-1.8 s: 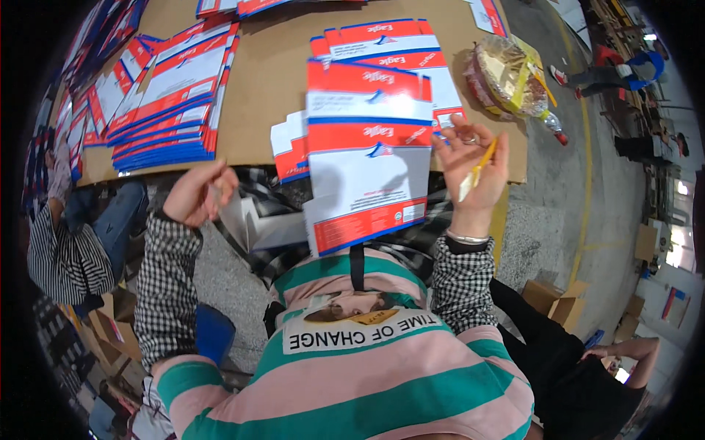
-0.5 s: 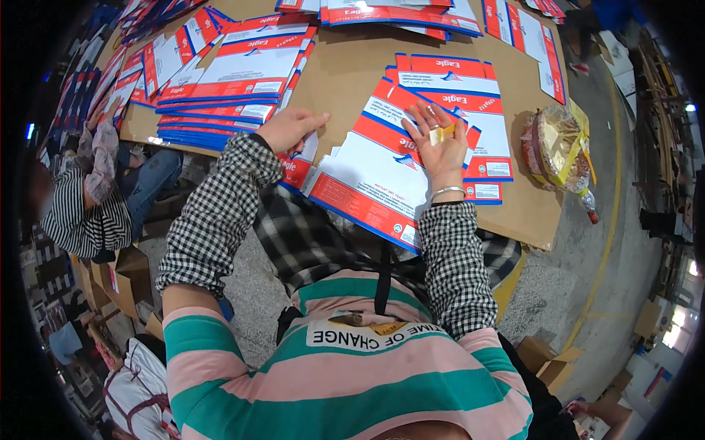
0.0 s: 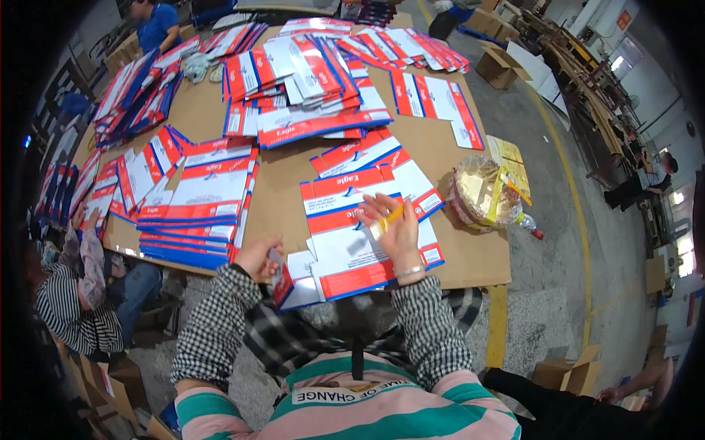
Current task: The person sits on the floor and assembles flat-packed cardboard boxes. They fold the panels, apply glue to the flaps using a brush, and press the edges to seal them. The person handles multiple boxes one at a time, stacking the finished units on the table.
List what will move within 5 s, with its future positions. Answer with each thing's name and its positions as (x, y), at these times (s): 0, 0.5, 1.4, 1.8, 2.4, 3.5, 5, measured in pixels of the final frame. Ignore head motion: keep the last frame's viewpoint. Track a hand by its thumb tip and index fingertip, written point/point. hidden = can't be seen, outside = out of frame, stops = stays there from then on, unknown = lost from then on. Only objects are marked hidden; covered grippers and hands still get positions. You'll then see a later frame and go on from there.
yellow-handled glue brush: (390, 219) (413, 234) (481, 171) (479, 183) (387, 264) (466, 280) (530, 264)
red, white and blue flat Eagle carton: (350, 233) (362, 218) (372, 219) (374, 221) (380, 207) (378, 253) (391, 238)
left hand: (278, 235)/(278, 250) (306, 232)/(310, 244) (293, 248)/(296, 258) (301, 253)/(304, 260) (305, 275)/(313, 272) (345, 335)/(359, 321) (422, 309)/(439, 332)
right hand: (409, 197)/(377, 194) (439, 218)/(407, 212) (487, 162)/(485, 167) (498, 173)/(491, 173) (406, 255)/(400, 251) (499, 255)/(481, 257) (573, 250)/(551, 242)

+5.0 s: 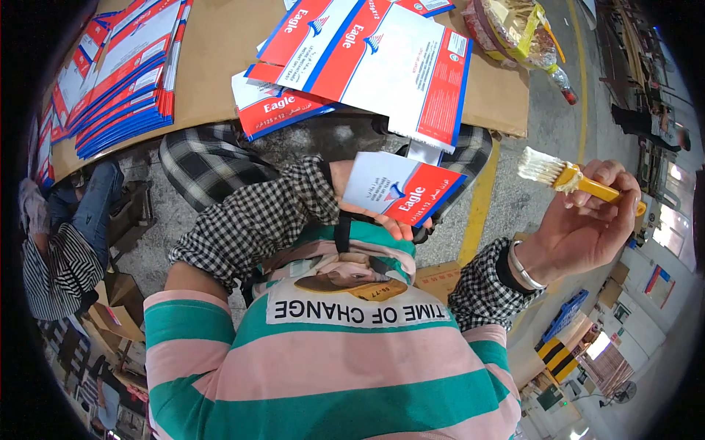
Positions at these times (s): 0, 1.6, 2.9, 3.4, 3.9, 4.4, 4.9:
yellow-handled glue brush: (580, 183) (529, 115) (436, 96) (442, 92) (453, 97) (456, 104) (462, 114)
red, white and blue flat Eagle carton: (374, 68) (245, 21) (318, 30) (327, 37) (331, 38) (330, 39) (339, 36)
left hand: (410, 174)/(429, 208) (336, 124)/(330, 100) (343, 136)/(336, 110) (346, 141)/(341, 117) stops
right hand: (637, 207)/(622, 178) (573, 132)/(563, 111) (445, 83)/(431, 57) (454, 76)/(442, 55) (473, 75)/(459, 57) (473, 84)/(457, 66) (475, 97)/(457, 76)

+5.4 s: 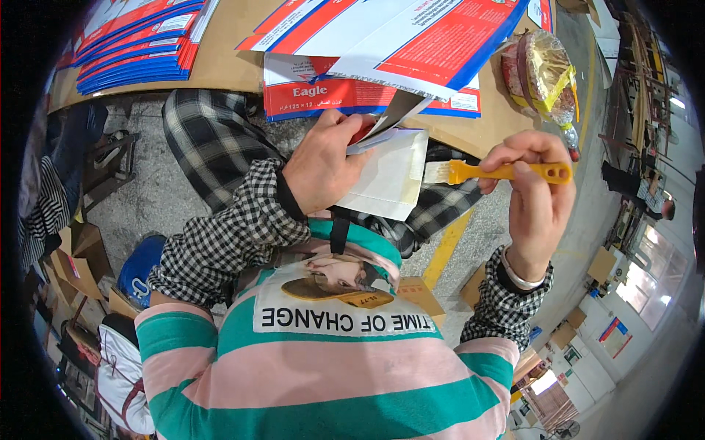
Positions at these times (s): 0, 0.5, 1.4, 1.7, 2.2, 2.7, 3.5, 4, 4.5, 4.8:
yellow-handled glue brush: (497, 172) (496, 185) (514, 213) (486, 199) (488, 206) (488, 205) (501, 203) (510, 173) (504, 168) (505, 175)
red, white and blue flat Eagle carton: (391, 44) (390, 42) (392, 40) (393, 40) (393, 40) (394, 40) (399, 43) (408, 44) (418, 50) (416, 50)
left hand: (367, 153)/(369, 124) (368, 150)/(368, 125) (369, 151)/(371, 125) (371, 153)/(373, 126) (373, 150)/(375, 123) (375, 149)/(380, 122) (376, 151)/(382, 123) stops
right hand: (518, 164)/(511, 139) (522, 176)/(509, 157) (574, 245)/(547, 222) (524, 206)/(500, 186) (523, 212)/(501, 194) (519, 215)/(494, 192) (537, 214)/(515, 193) (543, 173)/(521, 156) (536, 164)/(515, 148) (539, 174)/(516, 160)

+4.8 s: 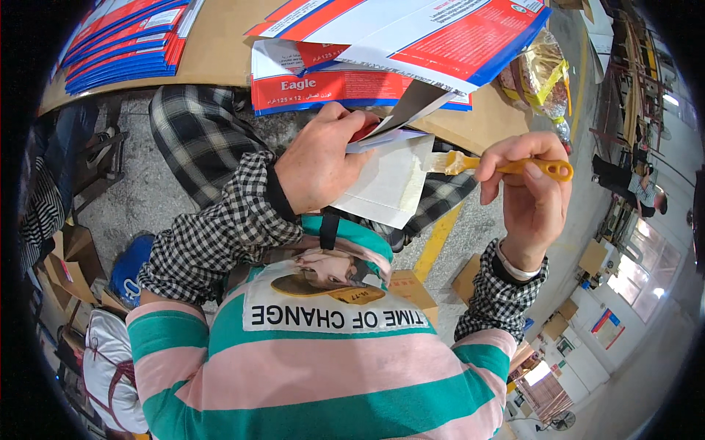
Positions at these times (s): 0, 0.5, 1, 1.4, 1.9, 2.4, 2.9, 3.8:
yellow-handled glue brush: (496, 166) (494, 180) (489, 203) (513, 200) (485, 148) (504, 155) (587, 178) (413, 1)
red, white and blue flat Eagle carton: (405, 42) (402, 38) (402, 40) (408, 42) (391, 34) (394, 36) (372, 22) (318, 15)
left hand: (366, 153)/(373, 118) (367, 150)/(373, 118) (363, 155)/(371, 119) (360, 153)/(368, 120) (360, 146)/(365, 115) (358, 150)/(364, 120) (342, 147)/(348, 133) (325, 153)/(330, 145)
right hand: (530, 165)/(507, 151) (533, 185)/(510, 165) (525, 212)/(502, 191) (574, 227)/(555, 198) (515, 150)/(498, 133) (546, 159)/(526, 141) (635, 214)/(620, 178) (408, 66)/(385, 37)

